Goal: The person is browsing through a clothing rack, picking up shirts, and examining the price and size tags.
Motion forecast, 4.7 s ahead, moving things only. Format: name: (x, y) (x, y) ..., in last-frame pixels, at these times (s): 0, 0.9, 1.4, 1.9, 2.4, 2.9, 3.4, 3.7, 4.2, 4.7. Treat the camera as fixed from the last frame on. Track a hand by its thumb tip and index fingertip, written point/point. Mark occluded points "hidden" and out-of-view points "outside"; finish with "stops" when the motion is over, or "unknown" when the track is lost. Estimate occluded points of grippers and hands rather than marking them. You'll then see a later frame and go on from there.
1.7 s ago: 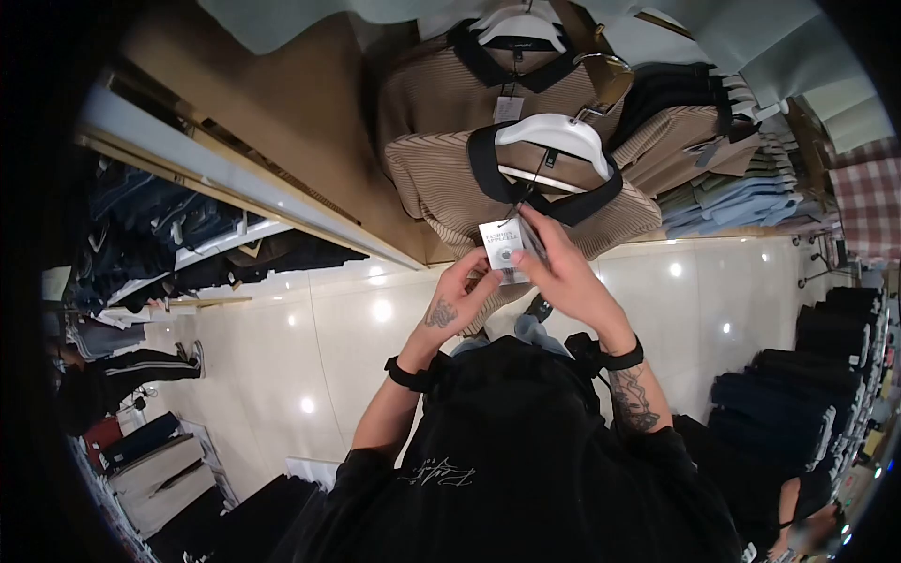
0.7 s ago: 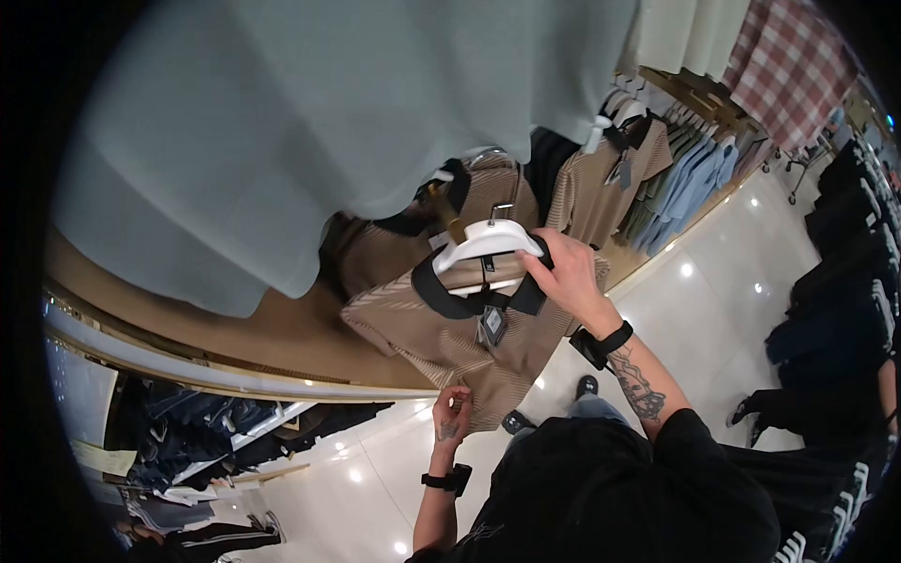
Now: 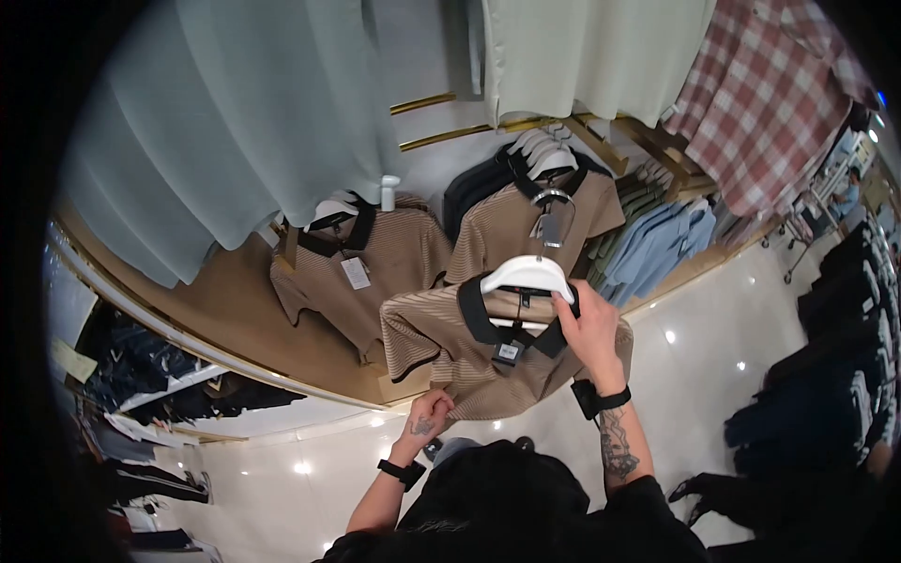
brown striped polo shirt on white hanger: (500, 352) (560, 277) (537, 259) (542, 266) (538, 261) (533, 246) stops
brown striped polo shirt on white hanger: (363, 281) (363, 281) (363, 281) (363, 281) (363, 281) (363, 281) (363, 281) (393, 271) (399, 273) (393, 303)
left hand: (441, 403)/(449, 405) (509, 335)/(513, 340) (508, 338)/(517, 335) (532, 354)/(537, 351) (555, 340)/(560, 337) (502, 347)/(508, 337) (348, 242)/(343, 235) (330, 218)/(331, 210) (334, 215)/(330, 201) (328, 252)/(325, 239)
right hand: (557, 295)/(569, 289) (627, 216)/(632, 213) (594, 184)/(598, 183) (585, 189)/(586, 178) (595, 188)/(597, 170) (579, 284)/(576, 278) (526, 300)/(523, 297) (485, 318)/(483, 315) (485, 343)/(485, 341) (502, 359)/(501, 356)

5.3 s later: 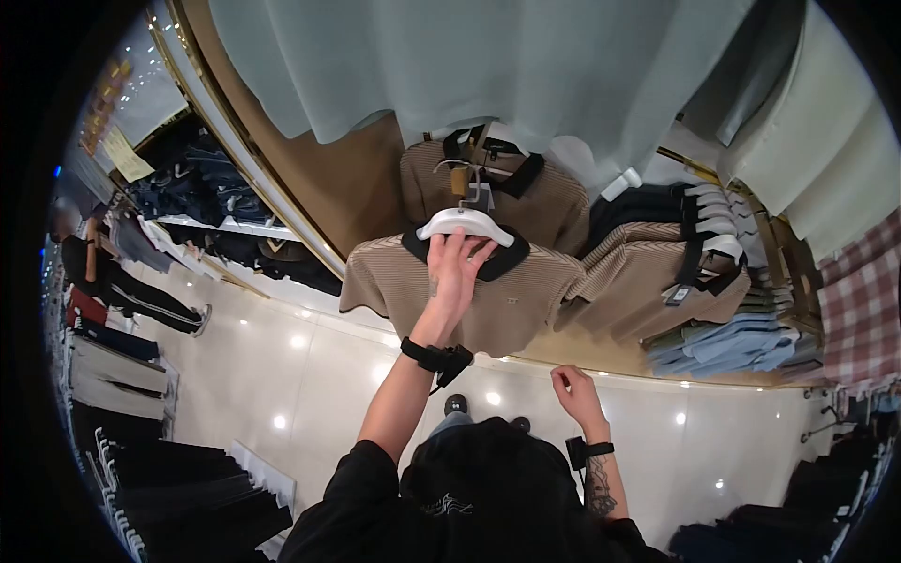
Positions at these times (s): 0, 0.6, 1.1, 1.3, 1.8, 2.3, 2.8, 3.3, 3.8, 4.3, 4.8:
brown striped polo shirt on white hanger: (479, 293) (480, 291) (475, 283) (473, 283) (469, 283) (462, 283) (465, 284) stops
left hand: (459, 229)/(461, 220) (445, 283)/(444, 274) (460, 294)/(460, 281) (460, 306)/(466, 302) (431, 284)/(461, 306) (431, 284)/(469, 289) (424, 283)/(463, 281) (423, 282)/(460, 280) (424, 281)/(463, 280) (424, 283)/(461, 281) (425, 291)/(462, 289)
right hand: (555, 376)/(556, 374) (505, 319)/(506, 309) (494, 326)/(496, 313) (485, 315)/(490, 298) (481, 305)/(478, 296) (458, 317)/(466, 291) (431, 347)/(447, 308) (436, 353)/(442, 329) (439, 352)/(447, 335) stops

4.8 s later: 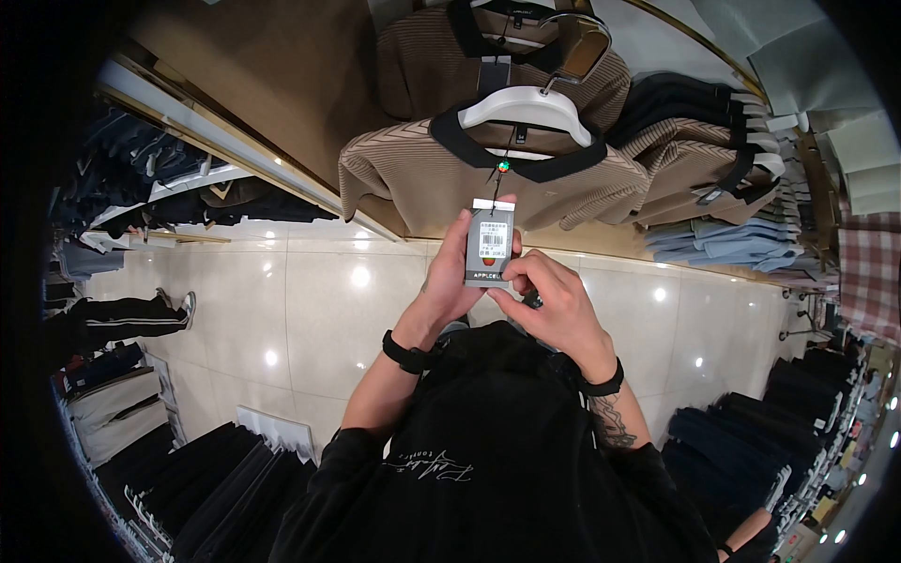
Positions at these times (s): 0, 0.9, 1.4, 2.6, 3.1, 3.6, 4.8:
brown striped polo shirt on white hanger: (496, 187) (493, 190) (496, 191) (497, 188) (497, 190) (474, 188) (484, 193)
left hand: (463, 210)/(513, 201) (464, 215)/(516, 217) (472, 218)/(516, 206) (488, 223)/(503, 193) (502, 247)/(511, 205) (477, 228)/(488, 208) (440, 221)/(455, 208)
right hand: (498, 293)/(514, 279) (507, 278)/(521, 269) (496, 297)/(504, 247) (518, 277)/(520, 261) (526, 222)/(527, 217) (547, 180)/(544, 164) (559, 155)/(563, 152)

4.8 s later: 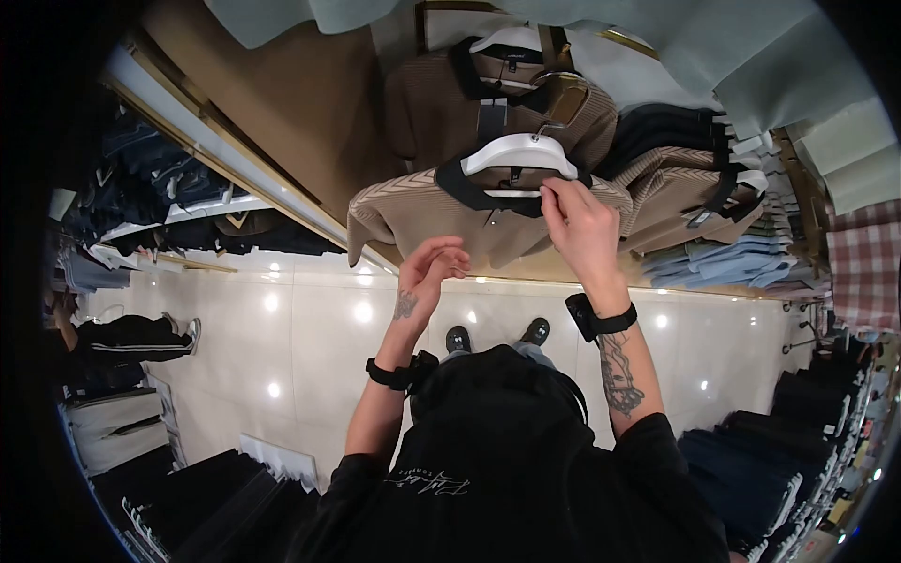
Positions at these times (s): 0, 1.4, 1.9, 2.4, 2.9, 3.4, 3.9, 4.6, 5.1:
brown striped polo shirt on white hanger: (486, 228) (492, 255) (494, 255) (490, 239) (458, 228) (552, 243) (677, 277) (760, 271) (783, 262)
left hand: (446, 254)/(460, 242) (418, 265)/(418, 263) (415, 259)/(405, 260) (405, 261)/(400, 253) (392, 258)/(389, 252) (462, 266)/(454, 245) (575, 293)/(555, 280) (626, 335)/(617, 321) (672, 312)/(664, 294)
right hand: (551, 192)/(555, 188) (572, 265)/(569, 261) (578, 258)/(572, 259) (606, 235)/(616, 201) (599, 218)/(607, 204) (720, 258)/(734, 259) (816, 333)/(823, 328) (859, 297)/(863, 286) (857, 262)/(861, 252)

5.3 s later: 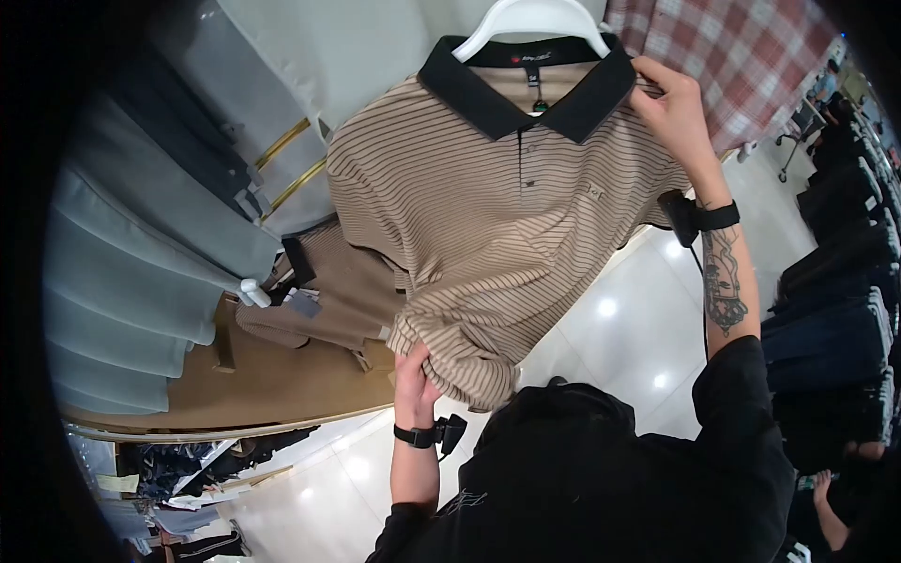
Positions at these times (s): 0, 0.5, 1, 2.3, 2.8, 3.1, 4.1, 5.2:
brown striped polo shirt on white hanger: (500, 225) (491, 211) (531, 262) (527, 238) (523, 239) (515, 234) (458, 234) (458, 234)
left hand: (424, 340)/(427, 314) (383, 330)/(416, 311) (473, 367)/(465, 335) (526, 342)/(521, 344) (521, 348)/(517, 346) (521, 343)/(517, 340) (473, 360)/(478, 358) (138, 282)/(132, 243)
right hand: (626, 80)/(624, 64) (624, 90)/(623, 72) (628, 163)/(631, 150) (552, 164)/(549, 153) (546, 162)/(542, 151) (542, 156)/(539, 144) (522, 283)/(519, 278) (278, 277)/(269, 247)

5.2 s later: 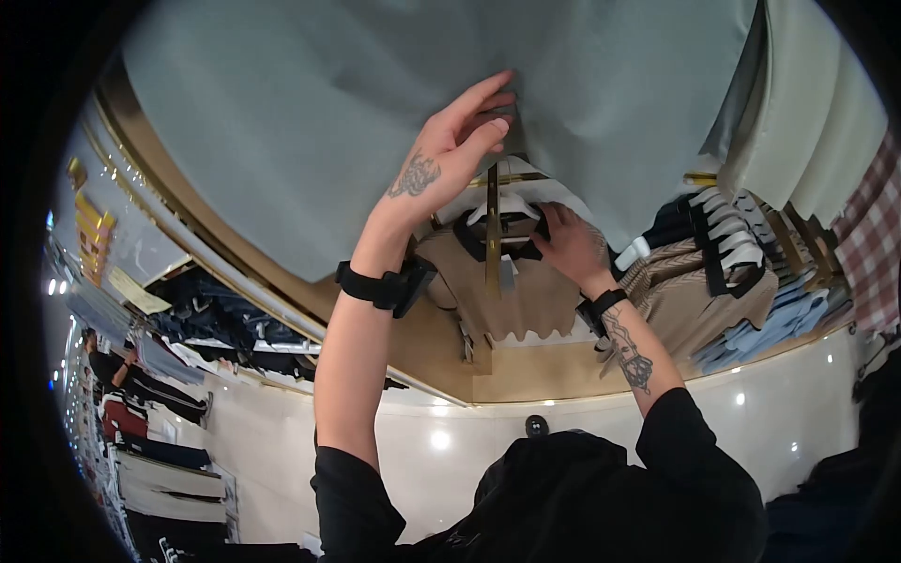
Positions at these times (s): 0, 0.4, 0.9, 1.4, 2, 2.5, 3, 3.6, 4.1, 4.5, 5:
brown striped polo shirt on white hanger: (514, 284) (507, 281) (514, 297) (571, 368) (688, 383) (691, 356) (689, 350) (693, 331) (704, 335) stops
left hand: (501, 122)/(509, 79) (502, 97)/(511, 64) (480, 110)/(495, 85) (441, 230)/(459, 188) (651, 367)/(636, 324) (671, 352)/(654, 342) (661, 369)/(639, 359) (727, 348)/(718, 336) (747, 356)/(745, 342) (740, 359)/(734, 340) (736, 359)/(736, 349)
right hand: (537, 237)/(546, 205) (526, 223)/(528, 207) (558, 246)/(563, 232) (658, 347)/(669, 334) (780, 349)/(787, 337) (777, 312)/(777, 299) (767, 309)/(777, 286) (758, 361)/(763, 340) (774, 342)/(763, 349) (776, 343)/(772, 326) (776, 338)/(769, 341)

